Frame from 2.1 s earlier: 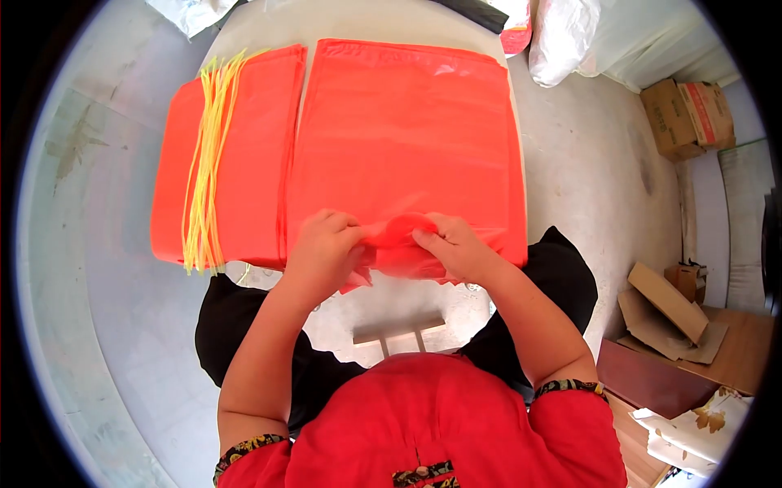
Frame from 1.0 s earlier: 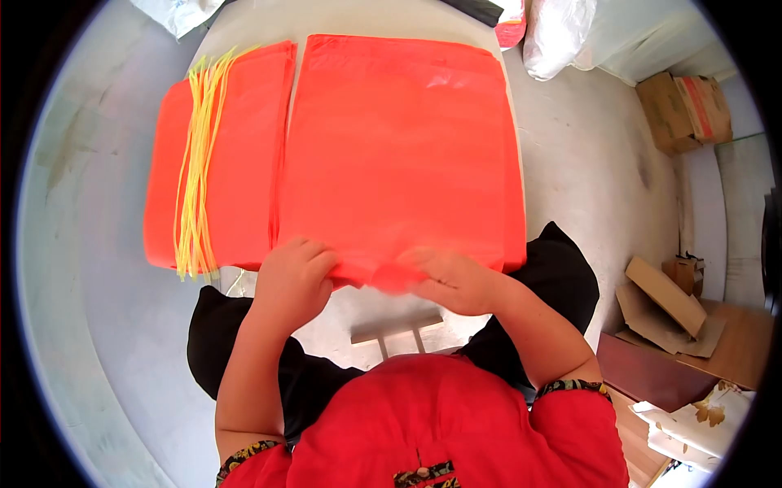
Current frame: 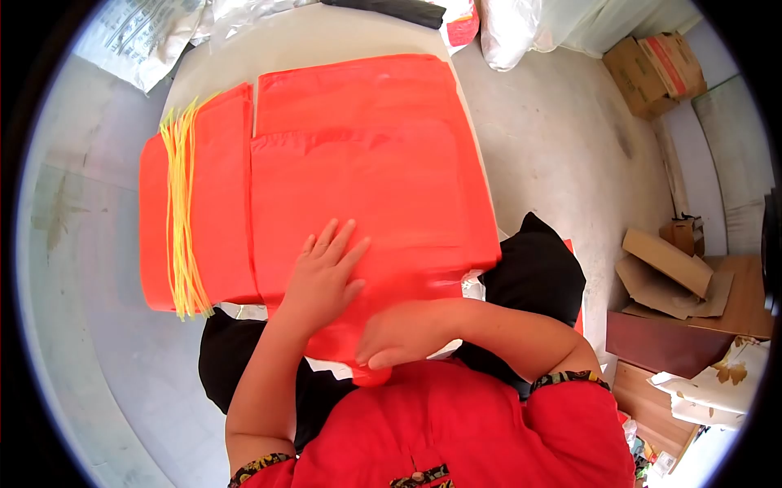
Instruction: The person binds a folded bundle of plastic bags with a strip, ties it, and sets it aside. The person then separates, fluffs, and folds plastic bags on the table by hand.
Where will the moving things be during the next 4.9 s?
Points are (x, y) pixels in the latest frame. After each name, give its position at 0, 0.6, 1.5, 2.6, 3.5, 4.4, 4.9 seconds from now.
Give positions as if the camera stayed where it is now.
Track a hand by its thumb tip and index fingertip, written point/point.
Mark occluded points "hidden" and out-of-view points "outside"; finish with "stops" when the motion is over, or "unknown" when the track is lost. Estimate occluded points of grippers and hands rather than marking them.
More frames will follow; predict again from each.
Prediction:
bundle of red plastic bags: (360, 232) (366, 213) (358, 205) (351, 192) (360, 202) stops
left hand: (358, 279)/(364, 241) (373, 269)/(374, 223) (378, 240)/(368, 220) (377, 204)/(383, 205) (375, 202)/(382, 192) stops
right hand: (371, 359)/(374, 354) (402, 235)/(395, 215) (427, 144)/(440, 99) (387, 258)/(358, 228) (391, 208)/(391, 177) (419, 179)/(424, 159) (400, 197)/(407, 168)

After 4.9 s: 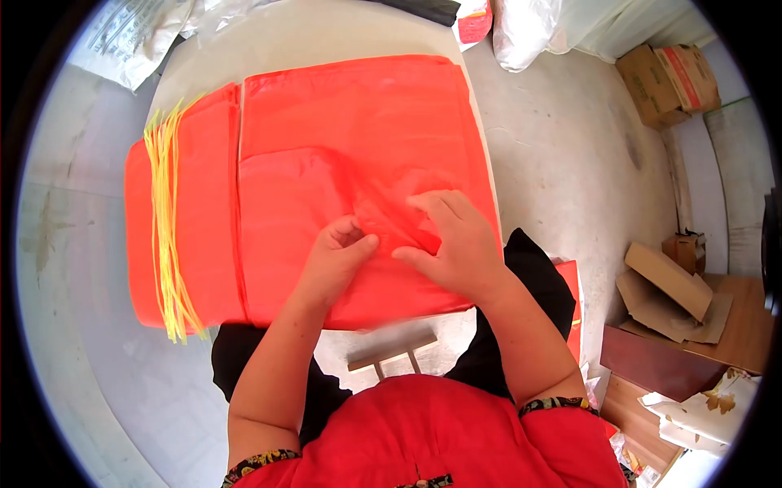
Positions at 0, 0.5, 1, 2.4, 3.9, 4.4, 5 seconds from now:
right hand: (403, 242)/(412, 208) (448, 198)/(445, 181) (407, 238)/(404, 202) (458, 189)/(465, 175) (457, 182)/(447, 171) (445, 182)/(447, 166) (429, 178)/(428, 153)

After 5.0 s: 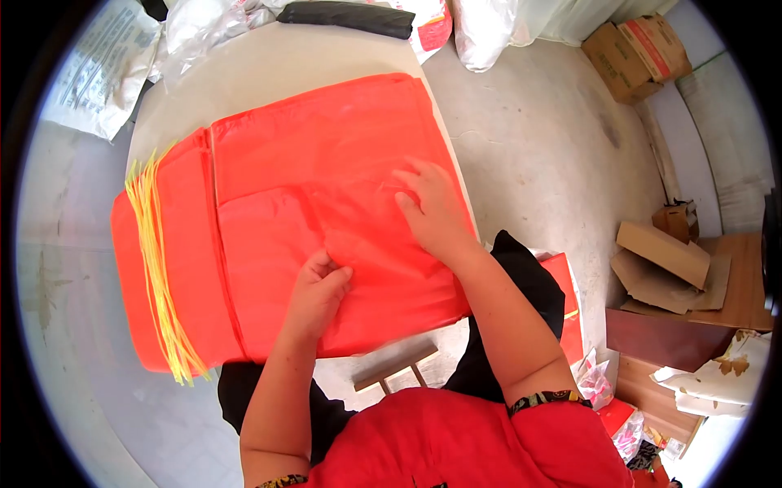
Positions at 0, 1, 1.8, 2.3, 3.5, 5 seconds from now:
right hand: (398, 200)/(393, 176) (382, 244)/(373, 227) (379, 260)/(378, 252) (371, 269)/(378, 259) (393, 241)/(398, 233) (418, 215)/(421, 205)

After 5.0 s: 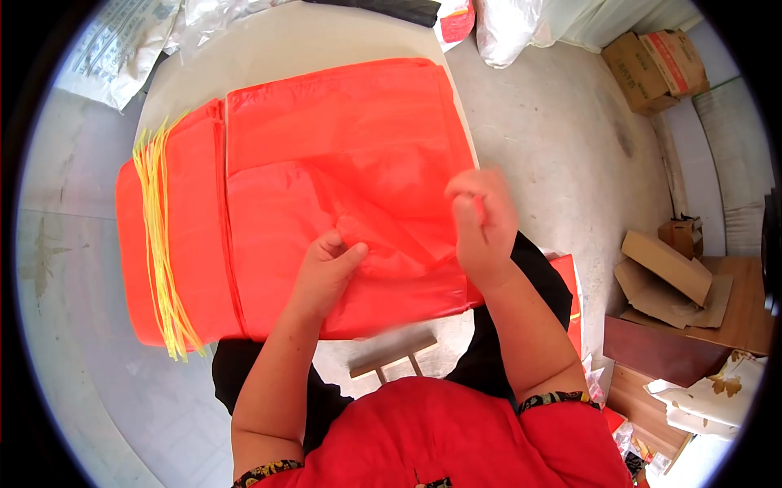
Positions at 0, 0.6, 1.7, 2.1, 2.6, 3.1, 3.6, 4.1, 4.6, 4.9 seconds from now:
right hand: (439, 198)/(443, 188) (394, 236)/(397, 239) (379, 253)/(386, 246) (393, 230)/(399, 230) (439, 183)/(441, 182) (409, 228)/(408, 212) (425, 221)/(419, 208) (384, 226)/(380, 204) (380, 215)/(379, 182) (383, 219)/(374, 187)

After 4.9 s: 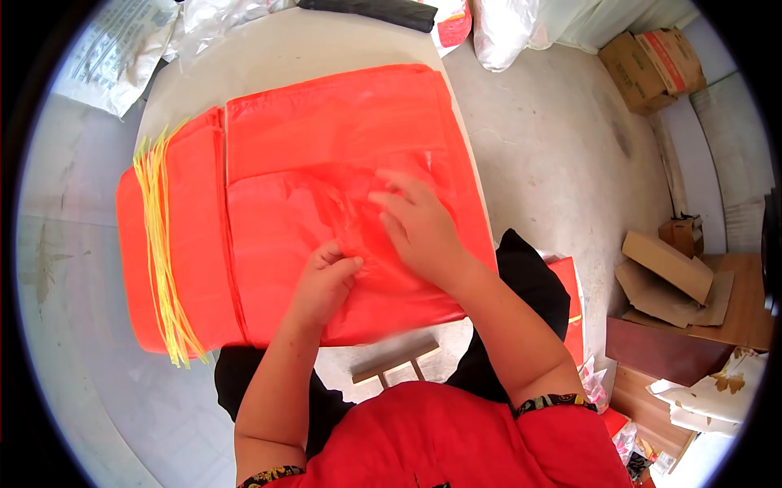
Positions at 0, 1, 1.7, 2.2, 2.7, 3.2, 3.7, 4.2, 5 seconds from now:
bundle of red plastic bags: (345, 251) (346, 251) (348, 250) (352, 251) (356, 251) (370, 258) (373, 252) (364, 249) (349, 255)
left hand: (354, 261)/(364, 243) (362, 255)/(369, 240) (361, 255)/(368, 241) (361, 252)/(368, 239) (360, 255)/(365, 245) (354, 250)/(356, 254) (355, 249)/(350, 254) (357, 251)/(359, 253) (361, 253)/(369, 243)
right hand: (383, 226)/(373, 194) (392, 251)/(393, 249) (438, 182)/(439, 168) (410, 206)/(412, 187) (501, 482)/(471, 470) (373, 304)/(390, 290) (374, 297)/(383, 277) (375, 281)/(379, 265) (412, 236)/(416, 226)

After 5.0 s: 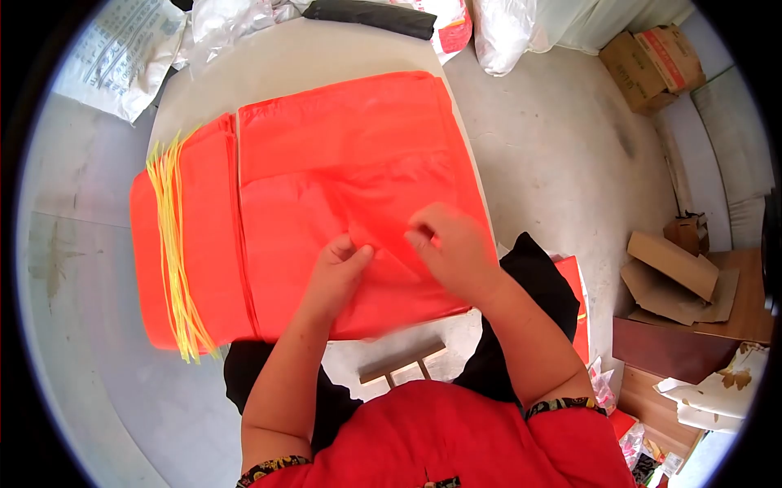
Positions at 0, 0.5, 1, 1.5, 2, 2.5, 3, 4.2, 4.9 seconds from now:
right hand: (414, 231)/(418, 222) (417, 216)/(419, 190) (393, 259)/(397, 240) (401, 242)/(400, 239) (408, 233)/(406, 230) (411, 226)/(411, 198) (414, 227)/(417, 207) (433, 222)/(433, 209) (392, 265)/(393, 246)

